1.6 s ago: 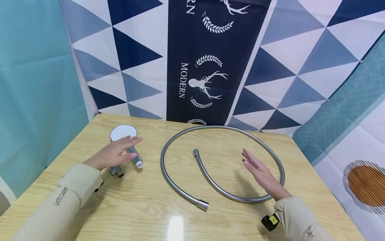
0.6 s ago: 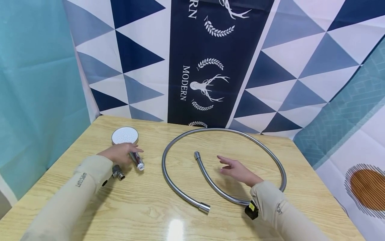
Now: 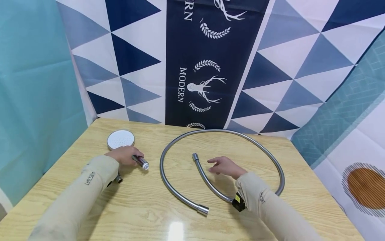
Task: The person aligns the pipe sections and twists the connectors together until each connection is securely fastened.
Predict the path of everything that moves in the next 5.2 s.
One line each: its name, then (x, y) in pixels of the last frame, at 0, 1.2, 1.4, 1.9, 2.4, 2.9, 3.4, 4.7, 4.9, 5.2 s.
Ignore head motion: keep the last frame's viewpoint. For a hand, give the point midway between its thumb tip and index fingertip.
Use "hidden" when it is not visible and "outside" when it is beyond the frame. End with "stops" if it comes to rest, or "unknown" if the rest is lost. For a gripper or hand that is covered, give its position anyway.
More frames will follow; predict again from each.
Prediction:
chrome shower head with white face: (124, 143) (115, 151) (112, 146) (106, 146) (103, 146) (104, 144) (106, 141) (113, 150) (116, 152) (116, 154)
left hand: (146, 161) (156, 154) (154, 151) (156, 147) (158, 151) (160, 151) (163, 150) (169, 169) (170, 172) (171, 174)
right hand: (214, 166) (206, 163) (205, 163) (202, 166) (199, 166) (193, 161) (193, 161) (185, 178) (184, 180) (186, 182)

